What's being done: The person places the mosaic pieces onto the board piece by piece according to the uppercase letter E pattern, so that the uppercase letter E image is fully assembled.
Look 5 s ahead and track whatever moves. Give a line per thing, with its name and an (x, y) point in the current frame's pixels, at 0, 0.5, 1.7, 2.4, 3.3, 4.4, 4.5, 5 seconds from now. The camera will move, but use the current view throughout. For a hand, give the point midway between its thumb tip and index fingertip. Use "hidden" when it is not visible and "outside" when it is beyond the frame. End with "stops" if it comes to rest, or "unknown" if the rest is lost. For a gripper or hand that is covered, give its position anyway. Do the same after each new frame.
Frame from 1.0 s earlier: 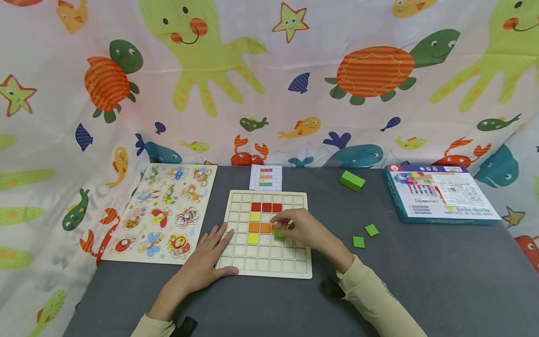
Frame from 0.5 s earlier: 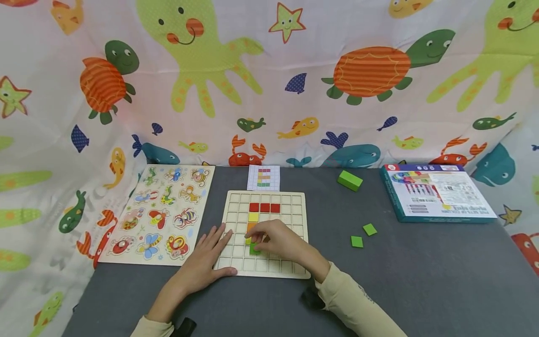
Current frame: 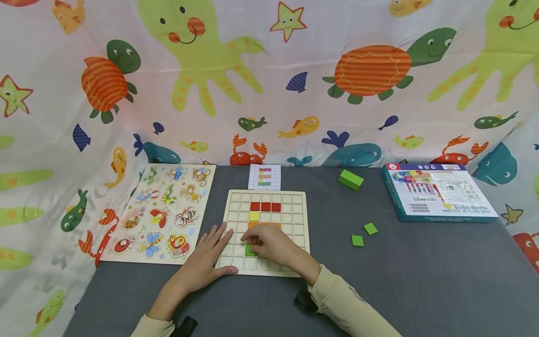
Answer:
green square mosaic tile: (371, 228) (371, 228) (371, 227) (328, 224) (281, 240) (263, 251) stops
right hand: (247, 245) (264, 235) (368, 225) (328, 218) (281, 235) (278, 237) (294, 231) (353, 231)

